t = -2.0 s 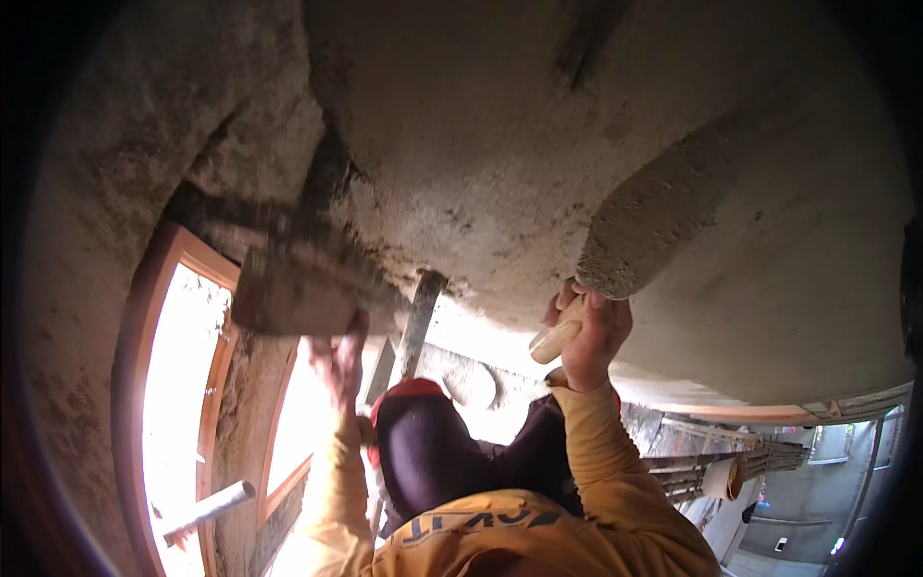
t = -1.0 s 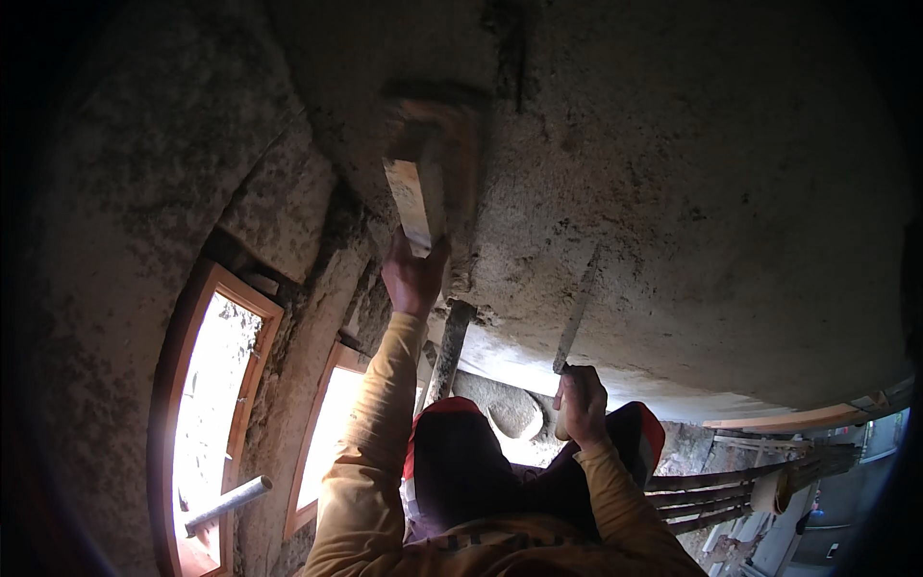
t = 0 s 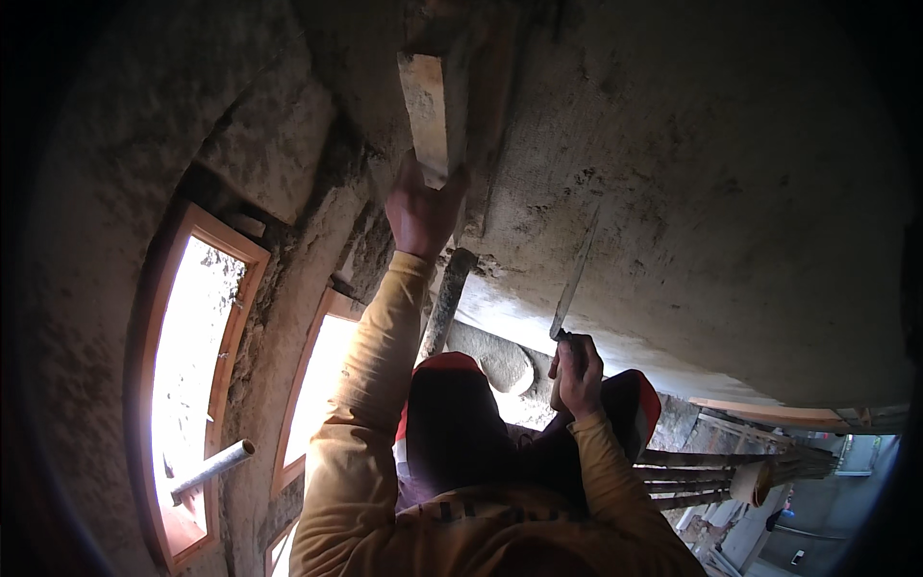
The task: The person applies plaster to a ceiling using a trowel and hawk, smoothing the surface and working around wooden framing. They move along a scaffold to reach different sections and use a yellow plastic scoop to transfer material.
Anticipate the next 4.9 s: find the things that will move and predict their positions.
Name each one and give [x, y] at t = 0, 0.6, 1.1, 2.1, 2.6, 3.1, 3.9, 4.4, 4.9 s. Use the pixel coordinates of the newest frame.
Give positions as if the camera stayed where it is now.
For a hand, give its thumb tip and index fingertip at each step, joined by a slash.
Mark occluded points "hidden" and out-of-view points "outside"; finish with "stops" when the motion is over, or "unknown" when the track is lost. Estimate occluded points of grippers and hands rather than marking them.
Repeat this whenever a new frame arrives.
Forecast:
pointed steel trowel with wooden handle: [570, 291] [563, 292] [536, 148] [493, 213] [570, 184] [529, 217] [501, 274] [511, 160] [551, 195]
right hand: [561, 346]/[561, 347] [555, 346]/[556, 345] [541, 180]/[520, 185] [494, 271]/[496, 282] [563, 252]/[565, 264] [534, 272]/[533, 288] [510, 326]/[509, 341] [507, 210]/[502, 230] [561, 262]/[548, 279]

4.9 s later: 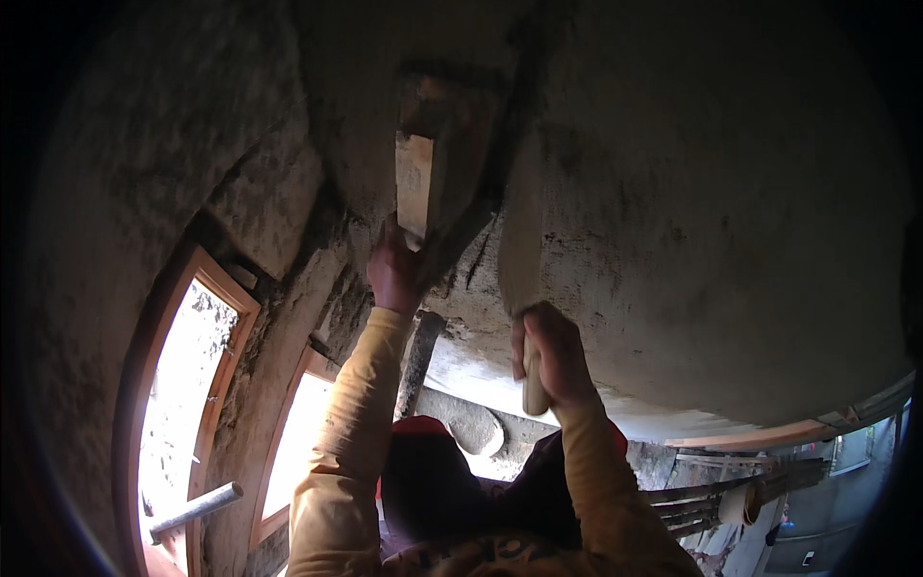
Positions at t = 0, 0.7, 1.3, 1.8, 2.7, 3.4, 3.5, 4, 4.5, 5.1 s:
wooden plastering float: [433, 170] [432, 164] [433, 167] [427, 183] [390, 243] [341, 366] [341, 372] [331, 381] stops
pointed steel trowel with wooden handle: [521, 260] [482, 289] [453, 346] [444, 366] [452, 355] [440, 354] [440, 354] [447, 339] [478, 323] [455, 379]
left hand: [439, 238]/[410, 222] [439, 235]/[409, 218] [448, 234]/[419, 225] [441, 234]/[412, 223] [406, 291]/[376, 277] [366, 396]/[355, 390] [364, 401]/[353, 396] [357, 406]/[334, 396] [357, 404]/[338, 394] [363, 404]/[344, 394]
right hand: [531, 318]/[519, 334] [494, 336]/[491, 351] [458, 371]/[456, 389] [449, 388]/[450, 409] [461, 369]/[456, 385] [449, 362]/[445, 377] [447, 363]/[442, 377] [460, 359]/[452, 375] [490, 359]/[486, 375] [468, 399]/[470, 418]

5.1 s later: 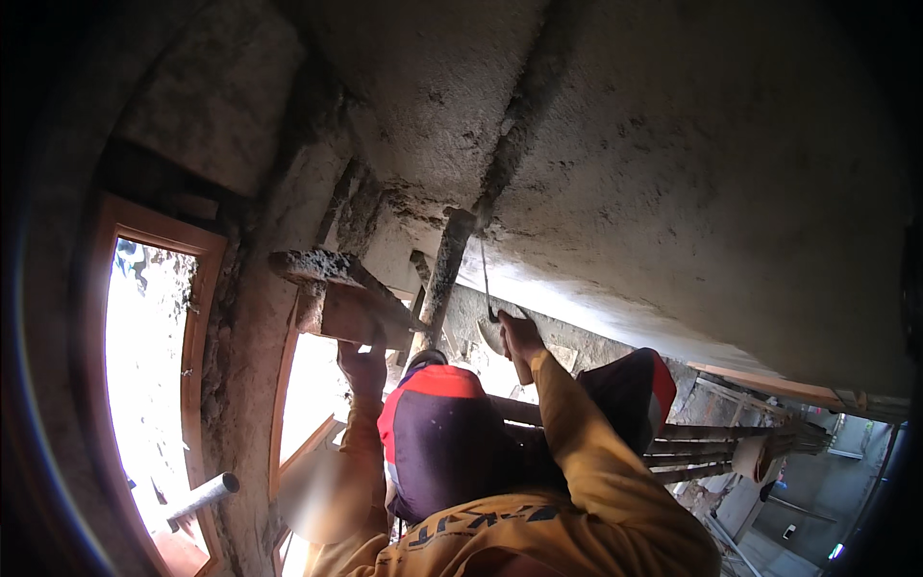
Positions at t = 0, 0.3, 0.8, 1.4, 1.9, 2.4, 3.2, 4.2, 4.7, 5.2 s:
wooden plastering float: [346, 300] [351, 296] [346, 298] [349, 291] [344, 290] [352, 288] [359, 280] [373, 268] [366, 275] [363, 277]
pointed steel trowel with wooden handle: [486, 286] [499, 254] [486, 255] [498, 186] [562, 86] [621, 68] outside outside hidden hidden
left hand: [378, 325]/[355, 314] [376, 327]/[358, 315] [379, 327]/[360, 315] [378, 323]/[360, 311] [373, 322]/[351, 312] [375, 323]/[353, 313] [385, 317]/[363, 308] [396, 310]/[371, 302] [386, 312]/[354, 305] [383, 316]/[350, 309]
right hand: [500, 310]/[503, 332] [507, 287]/[511, 308] [494, 284]/[493, 310] [489, 246]/[481, 265] [552, 173]/[540, 204] [607, 182]/[606, 219] [599, 32]/[573, 87] [646, 12]/[619, 62] unknown

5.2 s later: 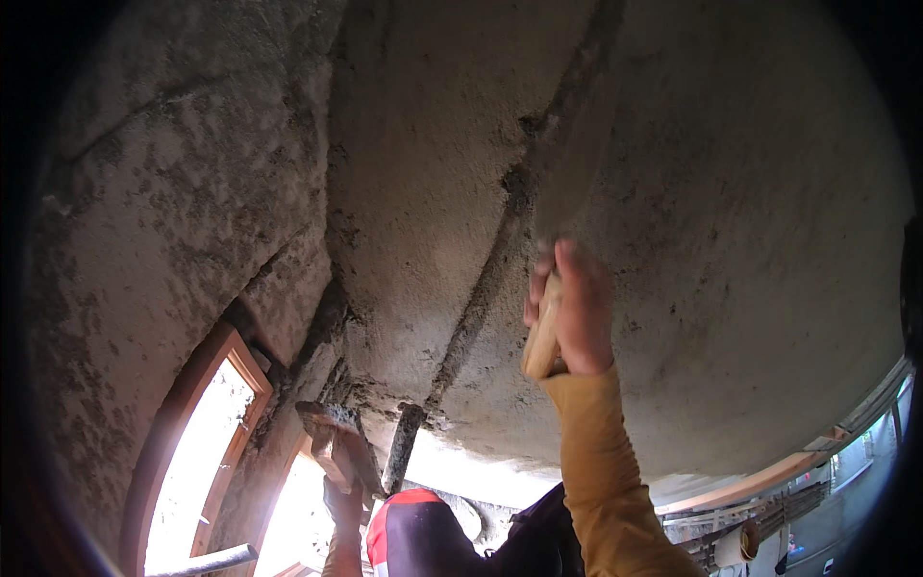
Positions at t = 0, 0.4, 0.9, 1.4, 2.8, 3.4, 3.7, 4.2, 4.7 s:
wooden plastering float: [340, 449] [348, 449] [345, 454] [348, 453] [335, 467] [329, 463] [327, 472] [339, 469] [336, 470]
pointed steel trowel with wooden handle: [570, 188] [473, 352] [449, 409] [438, 448] [406, 461] [426, 459] [413, 449] [371, 381] [364, 382]
left hand: [357, 481]/[328, 473] [362, 482]/[342, 472] [365, 489]/[345, 479] [369, 487]/[351, 476] [361, 493]/[353, 489] stops
right hand: [564, 240]/[541, 266] [477, 382]/[468, 406] [453, 433]/[448, 451] [446, 464]/[449, 483] [411, 481]/[412, 491] [434, 478]/[438, 491] [425, 482]/[434, 481] [391, 432]/[397, 426] [388, 411]/[387, 428]

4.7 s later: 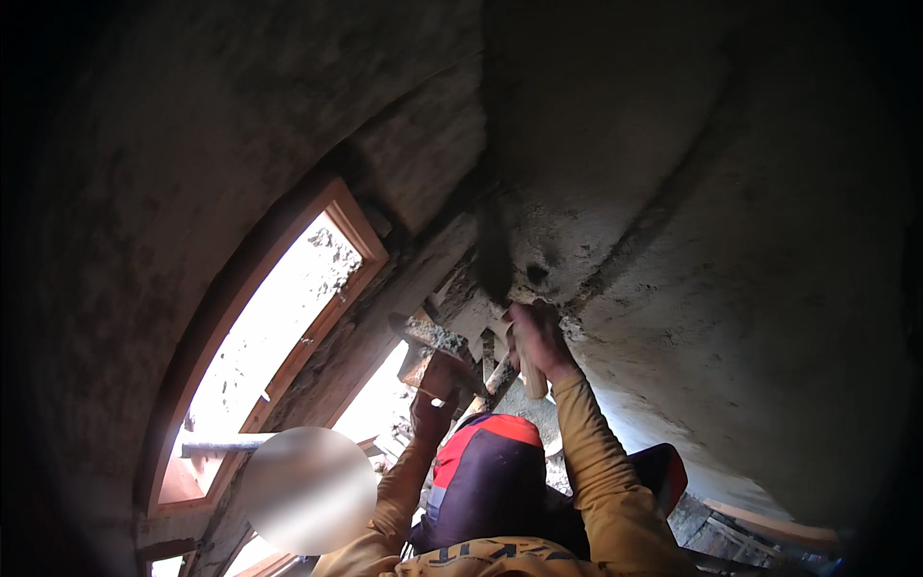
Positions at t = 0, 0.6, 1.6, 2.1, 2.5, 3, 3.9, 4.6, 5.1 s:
wooden plastering float: [438, 358] [435, 390] [482, 348] [425, 301] [420, 279] [412, 300] [487, 358] [501, 354] [469, 310]
pointed steel trowel with wooden handle: [496, 267] [489, 293] [564, 362] [571, 378] [564, 375] [568, 374] [560, 354] [582, 345] [551, 370]
left hand: [455, 393]/[442, 382] [457, 415]/[452, 410] [479, 394]/[457, 372] [452, 347]/[411, 337] [456, 311]/[413, 318] [445, 337]/[413, 334] [475, 383]/[456, 356] [472, 384]/[455, 355] [493, 354]/[489, 340]
right hand: [515, 307]/[508, 325] [498, 357]/[508, 345] [564, 409]/[573, 406] [573, 422]/[581, 423] [579, 428]/[578, 425] [568, 423]/[577, 423] [590, 400]/[604, 390] [586, 401]/[596, 399] [551, 410]/[562, 409]

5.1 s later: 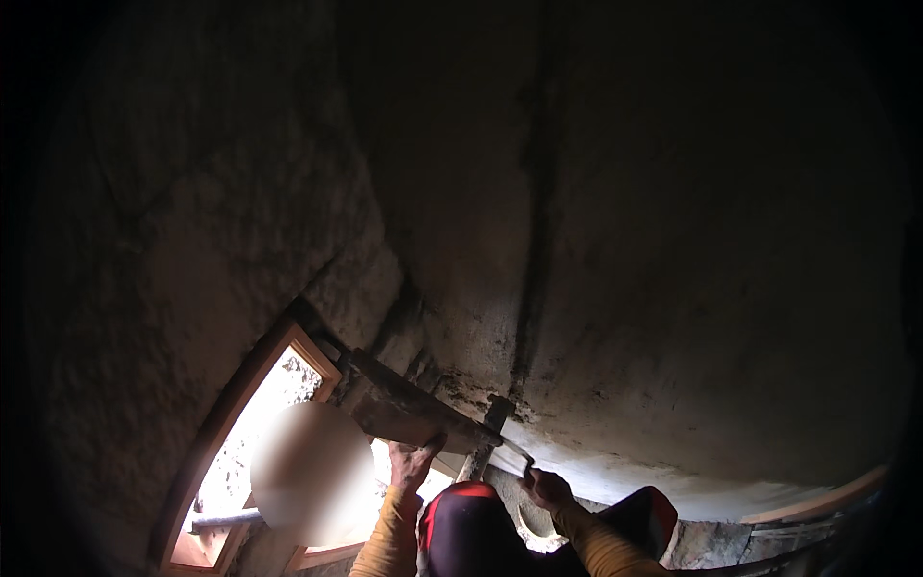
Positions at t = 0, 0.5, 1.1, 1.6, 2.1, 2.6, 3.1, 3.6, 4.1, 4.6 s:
wooden plastering float: [415, 408] [401, 359] hidden hidden outside [622, 324] hidden hidden outside [645, 576]
pointed steel trowel with wooden handle: [511, 449] [564, 444] [653, 500] [814, 463] [819, 509] [812, 544] [823, 517] [805, 488] [760, 336] [737, 471]
left hand: [441, 440]/[437, 430] [425, 403]/[401, 380] unknown
right hand: [518, 483]/[530, 480] [577, 495]/[595, 496] [685, 544]/[670, 558] [816, 503]/[808, 514] unknown

